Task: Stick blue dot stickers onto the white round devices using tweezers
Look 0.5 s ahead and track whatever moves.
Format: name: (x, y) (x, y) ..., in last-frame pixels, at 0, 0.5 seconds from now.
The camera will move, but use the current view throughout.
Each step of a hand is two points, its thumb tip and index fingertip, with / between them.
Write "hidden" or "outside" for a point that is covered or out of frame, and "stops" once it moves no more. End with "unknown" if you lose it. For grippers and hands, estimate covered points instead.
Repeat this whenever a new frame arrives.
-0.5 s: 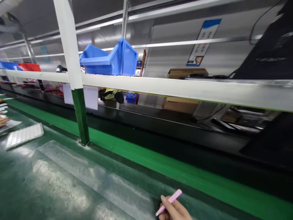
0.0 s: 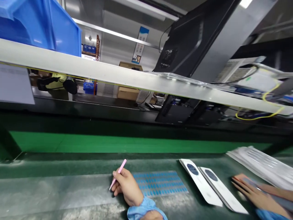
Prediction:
right hand: (110, 170)/(115, 175) (104, 167)/(111, 174)

